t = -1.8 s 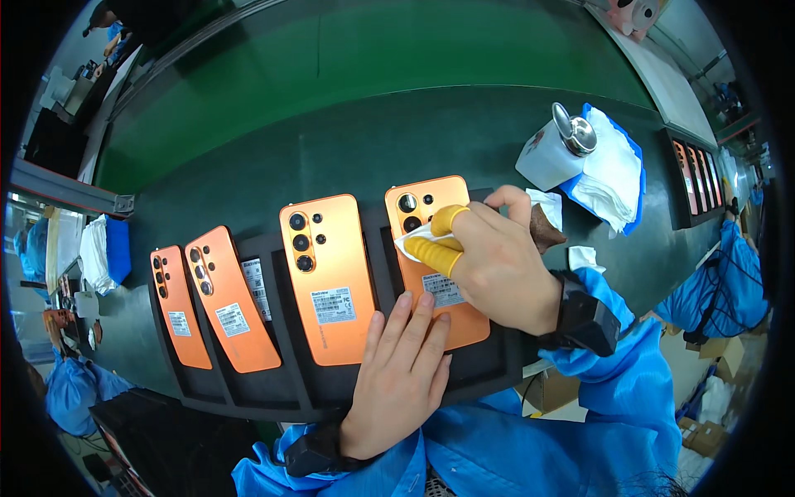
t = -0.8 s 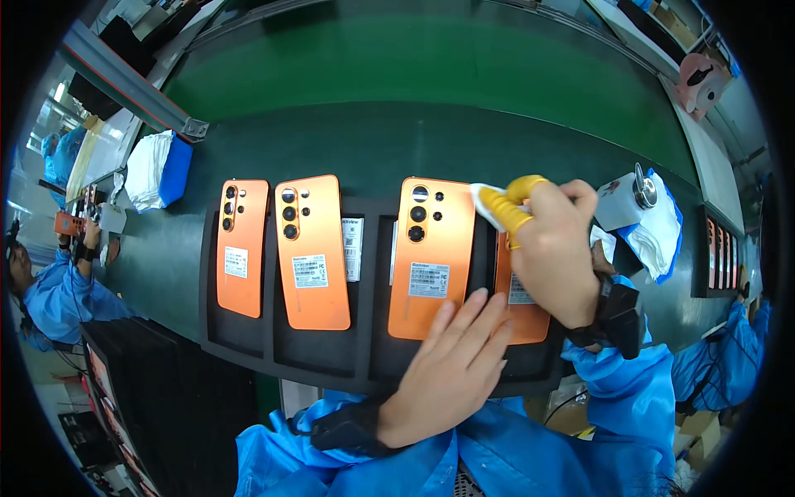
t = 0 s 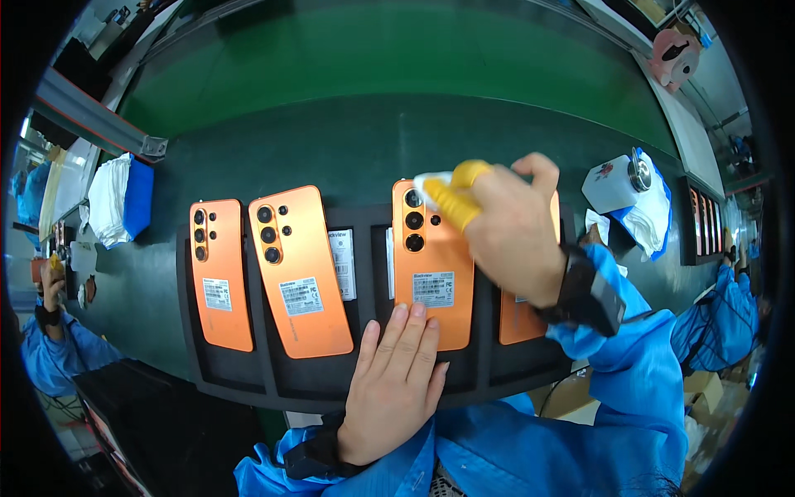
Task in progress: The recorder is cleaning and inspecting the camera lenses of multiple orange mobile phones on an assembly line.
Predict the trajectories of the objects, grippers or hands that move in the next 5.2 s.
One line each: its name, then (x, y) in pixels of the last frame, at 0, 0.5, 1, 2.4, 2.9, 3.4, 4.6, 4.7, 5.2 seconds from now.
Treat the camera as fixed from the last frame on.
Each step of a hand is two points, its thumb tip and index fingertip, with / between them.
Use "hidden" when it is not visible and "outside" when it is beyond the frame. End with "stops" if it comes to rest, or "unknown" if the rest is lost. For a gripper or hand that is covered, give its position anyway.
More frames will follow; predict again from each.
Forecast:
white cleaning wipe: (427, 186) (394, 205) (416, 180) (440, 204) (443, 151) (406, 217) (439, 187) (461, 158) (424, 231)
right hand: (458, 223)/(458, 223) (435, 227)/(422, 211) (445, 205)/(451, 208) (490, 217)/(462, 205) (483, 164)/(449, 145) (444, 211)/(440, 212) (476, 204)/(480, 205) (482, 176)/(489, 178) (465, 250)/(448, 235)

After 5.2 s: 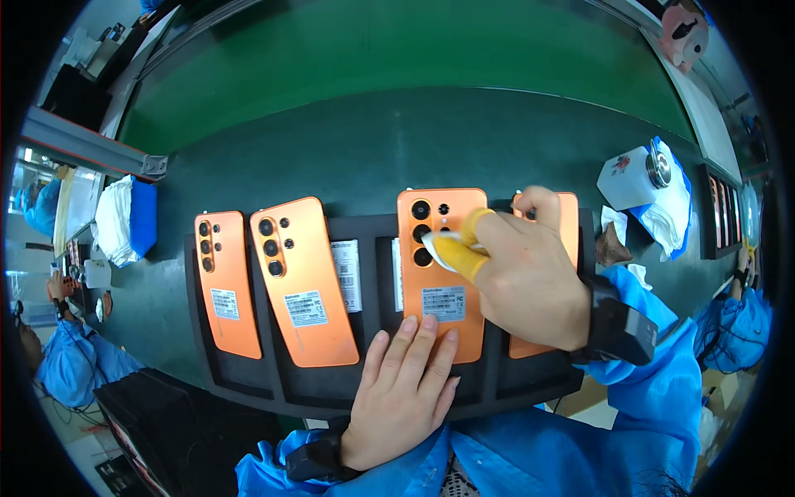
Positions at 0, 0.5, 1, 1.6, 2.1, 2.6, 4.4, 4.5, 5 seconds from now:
white cleaning wipe: (436, 246) (478, 238) (480, 226) (487, 225) (485, 224) (485, 223) (470, 166) (466, 170) (424, 205)
left hand: (452, 384)/(457, 336) (478, 369)/(469, 323) (480, 361)/(471, 320) (483, 357)/(474, 322) (481, 356)/(473, 321) (482, 357)/(473, 323) (459, 387)/(465, 345) stops
right hand: (479, 265)/(461, 249) (530, 260)/(500, 230) (529, 246)/(505, 215) (523, 238)/(502, 215) (527, 248)/(500, 219) (527, 250)/(501, 220) (494, 210)/(487, 200) (499, 194)/(492, 183) (460, 232)/(468, 235)

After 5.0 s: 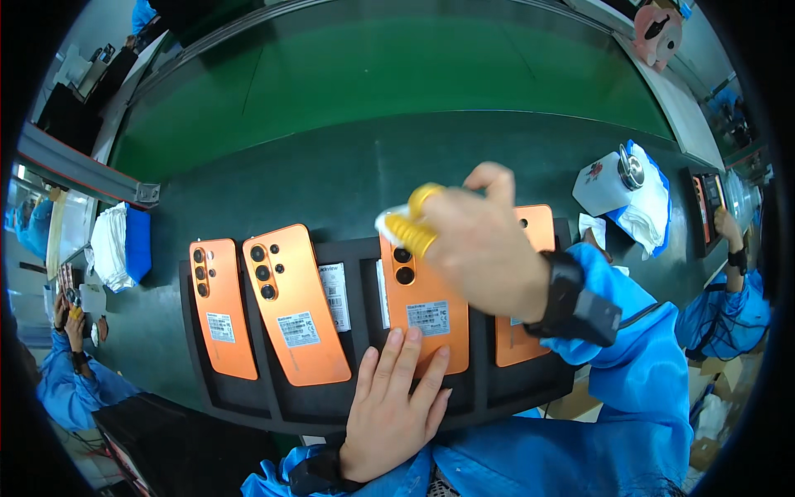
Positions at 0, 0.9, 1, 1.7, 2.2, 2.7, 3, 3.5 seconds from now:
white cleaning wipe: (388, 222) (391, 204) (373, 231) (627, 153) (562, 183) (437, 251) (440, 264) (434, 229)
left hand: (443, 395)/(444, 354) (441, 395)/(445, 352) (437, 397)/(439, 353) (444, 434)/(438, 406) (463, 443)/(465, 416) (447, 415)/(450, 380) (443, 413)/(449, 380) (437, 409)/(446, 378)
right hand: (423, 245)/(432, 247) (430, 228)/(434, 230) (410, 250)/(417, 250) (647, 185)/(639, 169) (598, 210)/(579, 187) (478, 267)/(452, 252) (477, 287)/(470, 276) (469, 256)/(475, 261)

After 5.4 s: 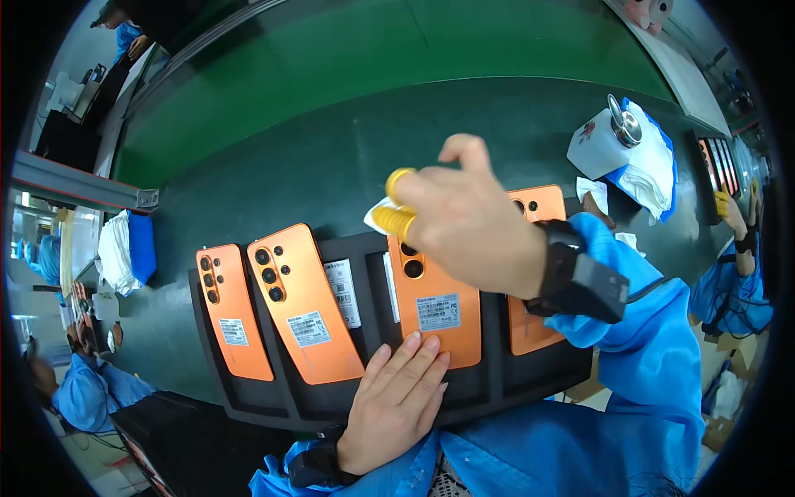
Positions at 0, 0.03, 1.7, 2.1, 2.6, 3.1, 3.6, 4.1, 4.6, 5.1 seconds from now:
white cleaning wipe: (376, 215) (376, 215) (452, 182) (456, 232) (424, 202) (472, 169) (575, 126) (626, 132) (451, 174) (396, 213)
right hand: (416, 220)/(425, 223) (412, 223)/(423, 226) (482, 206)/(491, 215) (483, 233)/(467, 226) (462, 224)/(470, 231) (483, 200)/(486, 203) (605, 156)/(593, 141) (640, 166)/(629, 152) (470, 207)/(476, 202) (439, 233)/(447, 232)

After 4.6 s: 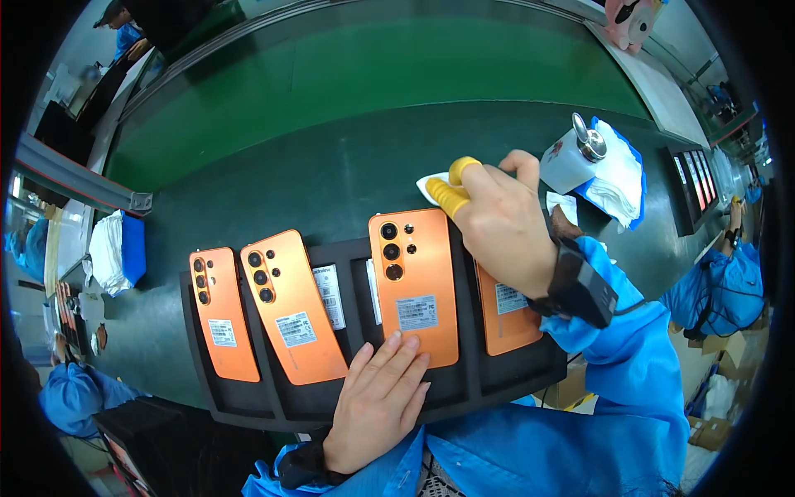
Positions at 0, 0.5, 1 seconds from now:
white cleaning wipe: (430, 188) (379, 223) (391, 221)
right hand: (447, 218)/(452, 213) (418, 241)/(425, 240) (421, 238)/(433, 240)

